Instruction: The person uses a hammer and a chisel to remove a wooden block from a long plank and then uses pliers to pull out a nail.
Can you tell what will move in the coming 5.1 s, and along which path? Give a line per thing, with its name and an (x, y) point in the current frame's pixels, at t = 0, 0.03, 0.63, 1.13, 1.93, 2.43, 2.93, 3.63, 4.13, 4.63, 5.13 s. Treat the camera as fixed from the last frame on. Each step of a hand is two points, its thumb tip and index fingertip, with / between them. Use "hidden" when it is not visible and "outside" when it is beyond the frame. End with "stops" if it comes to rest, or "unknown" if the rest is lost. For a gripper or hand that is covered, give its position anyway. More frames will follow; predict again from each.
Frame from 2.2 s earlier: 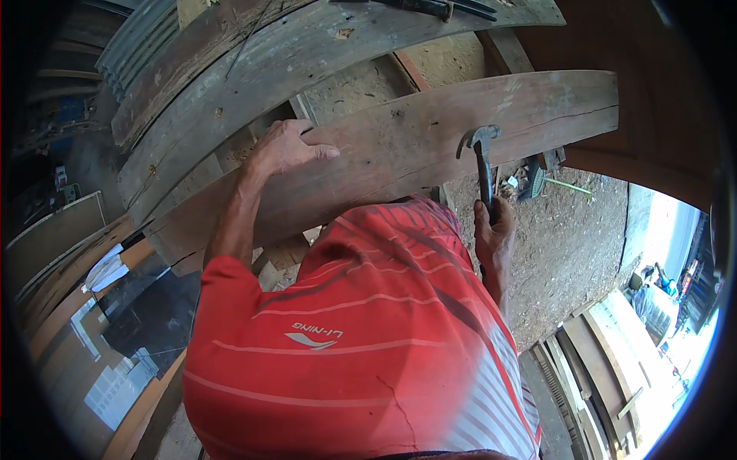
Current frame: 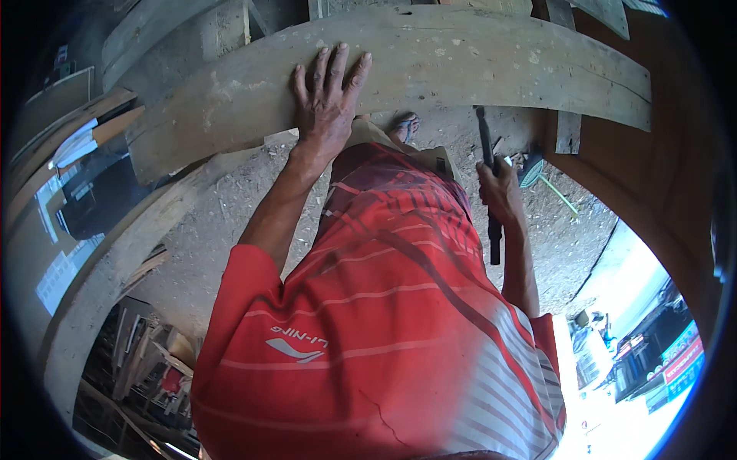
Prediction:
long wooden plank: (397, 60) (396, 59) (376, 53) (379, 42) (370, 39) (373, 40) (376, 43) (385, 36) outside (393, 19) (392, 45)
claw hammer: (488, 161) (486, 165) (494, 139) (546, 129) (513, 129) (540, 178) (560, 188) (528, 141) (545, 183) (530, 158) (527, 160)
left hand: (347, 96)/(367, 57) (350, 96)/(369, 56) (365, 97)/(364, 48) (347, 75)/(367, 33) (341, 72)/(361, 30) (340, 71)/(360, 29) (338, 71)/(360, 29) (330, 75)/(362, 33) outside (337, 47)/(328, 11) (334, 60)/(329, 31)
right hand: (482, 163)/(486, 174) (478, 172)/(483, 182) (478, 159)/(480, 153) (519, 137)/(503, 128) (472, 140)/(473, 143) (484, 161)/(480, 153) (515, 169)/(509, 157) (508, 145)/(506, 157) (532, 180)/(519, 192) (515, 152)/(503, 163) (511, 154)/(499, 163)

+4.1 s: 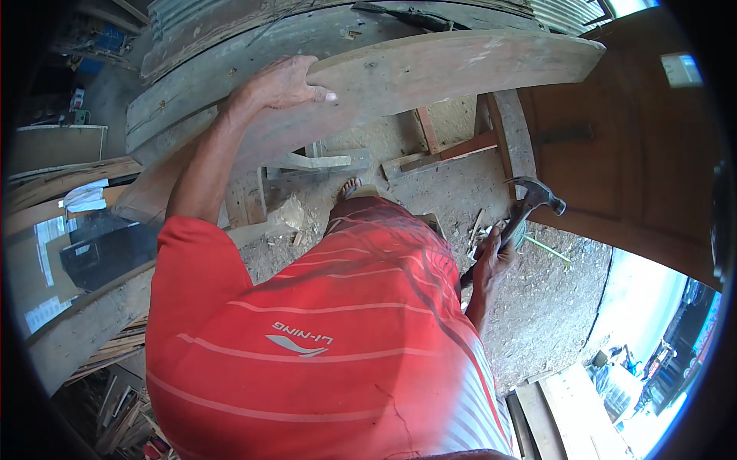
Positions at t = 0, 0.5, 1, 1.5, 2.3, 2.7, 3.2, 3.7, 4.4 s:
long wooden plank: (368, 83) (367, 113) (367, 132) (376, 148) stops
claw hammer: (510, 227) (493, 209) (489, 211) (478, 162) (484, 217) (482, 198) (463, 206) (459, 204) (455, 189)
chisel with dark handle: (409, 17) (409, 17) (409, 17) (409, 17) (406, 18) (400, 49) (422, 54) (424, 50) (414, 56)
left hand: (328, 98)/(315, 68) (327, 138)/(319, 110) (325, 149)/(320, 126) (347, 134)/(336, 125) (409, 29)/(420, 3) (434, 34)/(426, 21) (446, 67)/(445, 54) (461, 61)/(461, 47) (448, 69)/(446, 57)
right hand: (498, 227)/(490, 242) (477, 206)/(471, 220) (473, 209)/(466, 220) (461, 168)/(460, 183) (474, 218)/(470, 231) (469, 200)/(465, 216) (450, 211)/(447, 225) (445, 210)/(443, 226) (441, 196)/(441, 210)

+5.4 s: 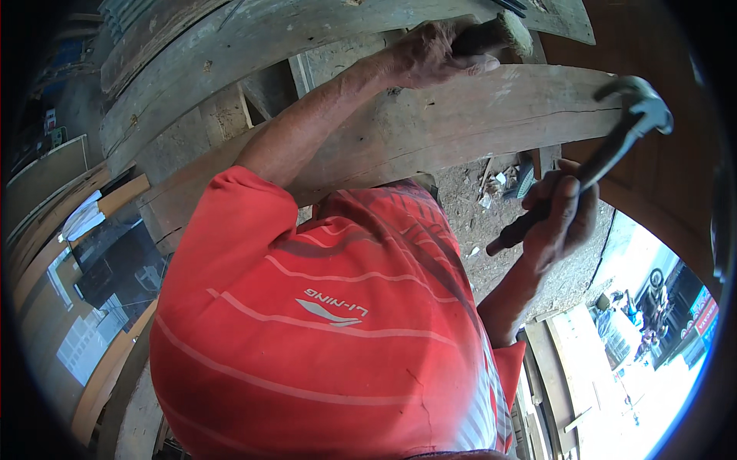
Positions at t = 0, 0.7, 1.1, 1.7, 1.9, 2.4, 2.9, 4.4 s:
claw hammer: (593, 170) (661, 230) (645, 203) (666, 213) (547, 123) (520, 175) (510, 190) (549, 49)
chisel with dark handle: (455, 48) (463, 49) (465, 48) (463, 52) (463, 50) (444, 50) (366, 27) (351, 29)
left hand: (491, 71)/(480, 45) (499, 71)/(496, 43) (499, 72)/(488, 45) (495, 73)/(490, 51) (493, 74)/(487, 52) (491, 56)/(482, 39) outside outside/(361, 7)
right hand: (574, 180)/(564, 159) (703, 250)/(681, 191) (671, 179)/(646, 164) (709, 196)/(687, 190) (528, 126)/(532, 147) (511, 177)/(502, 195) (502, 187)/(496, 201) (522, 53)/(524, 71)

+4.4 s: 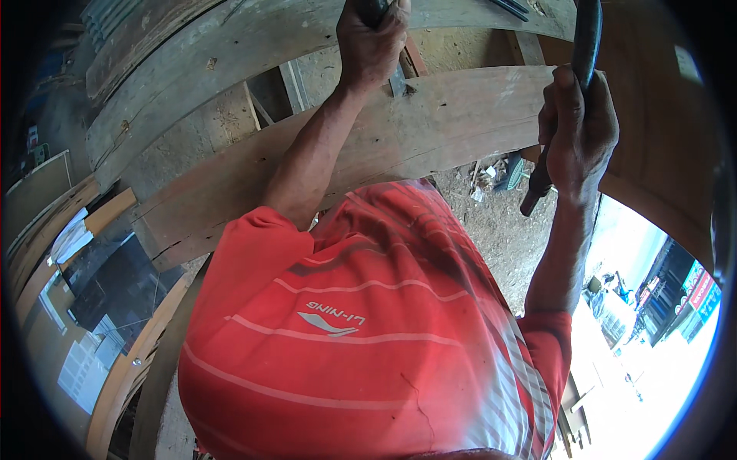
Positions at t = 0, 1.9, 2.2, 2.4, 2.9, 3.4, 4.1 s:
claw hammer: (582, 69) (533, 5) (624, 22) (535, 5) (527, 107) (505, 149) (490, 188)
chisel with dark handle: (380, 29) (400, 21) (399, 24) (398, 21) (379, 55) (357, 36) (475, 147)
left hand: (406, 1)/(391, 7) (440, 9)/(418, 11) (431, 6)/(416, 1) (435, 6)/(415, 11) (397, 10)/(389, 22) (395, 39)/(356, 30) (502, 188)/(518, 158)
right hand: (563, 72)/(555, 84) (529, 8)/(534, 3) outside (525, 4)/(544, 11) (514, 109)/(520, 121) (494, 151)/(493, 161) (485, 179)/(486, 178)

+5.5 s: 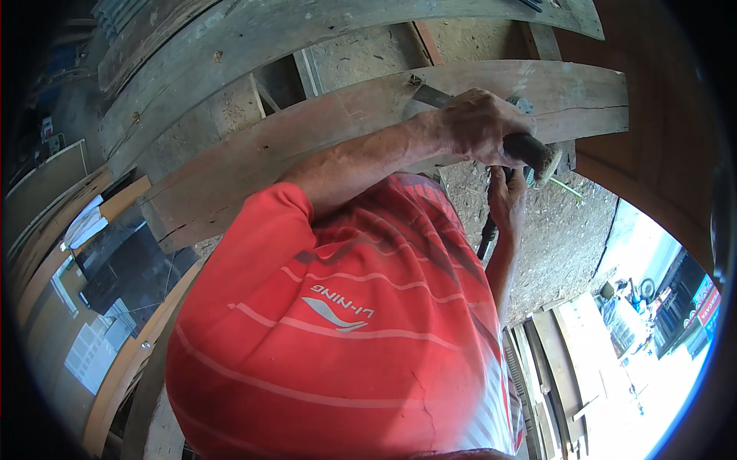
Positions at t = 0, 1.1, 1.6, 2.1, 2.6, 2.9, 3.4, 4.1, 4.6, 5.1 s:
claw hammer: (507, 178) (538, 209) (535, 211) (528, 214) (522, 216) (525, 226) (514, 216) (500, 193) (488, 191) (486, 194)
chisel with dark handle: (484, 127) (487, 115) (487, 113) (484, 120) (479, 133) (474, 134) (371, 81) (331, 51) (340, 30) (431, 36)
left hand: (515, 159)/(520, 140) (515, 146)/(513, 129) (513, 147)/(510, 127) (511, 148)/(509, 132) (496, 161)/(498, 147) (492, 160)/(491, 144) (419, 88)/(398, 63) (365, 11)/(353, 7) outside/(340, 2) (482, 0)/outside
right hand: (497, 164)/(497, 167) (518, 207)/(518, 215) (512, 206)/(512, 210) (509, 209)/(508, 217) (511, 213)/(504, 224) (514, 223)/(507, 233) (503, 215)/(495, 224) (487, 199)/(486, 205) (477, 198)/(480, 204) (476, 202)/(478, 206)

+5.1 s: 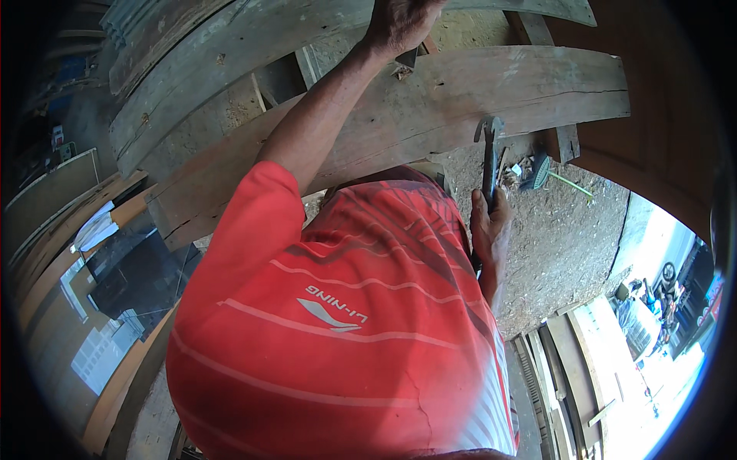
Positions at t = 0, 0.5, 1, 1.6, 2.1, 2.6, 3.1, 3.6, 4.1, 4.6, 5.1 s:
claw hammer: (488, 184) (514, 176) (576, 145) (571, 138) (536, 148) (529, 147) (544, 145) (615, 162) (597, 152) (535, 153) (528, 176)
chisel with dark handle: (415, 23) (467, 38) (454, 32) (455, 42) (418, 39) (429, 42) (460, 41) (470, 45) (474, 48) (445, 45) (405, 43)
left hand: outside (503, 58)/(492, 29) (466, 5)/(484, 3) (506, 42)/(502, 19) outside (498, 20)/outside (494, 47)/(496, 31) (501, 59)/(506, 39) (502, 59)/(508, 37) (520, 49)/(523, 33) outside/(436, 12)
right hand: (478, 191)/(481, 197) (500, 186)/(498, 193) (551, 147)/(546, 145) (545, 142)/(539, 142) (516, 153)/(514, 159) (510, 153)/(507, 157) (526, 153)/(520, 156) (611, 149)/(591, 150) (590, 119)/(573, 129) (530, 151)/(518, 166) (522, 175)/(512, 190)

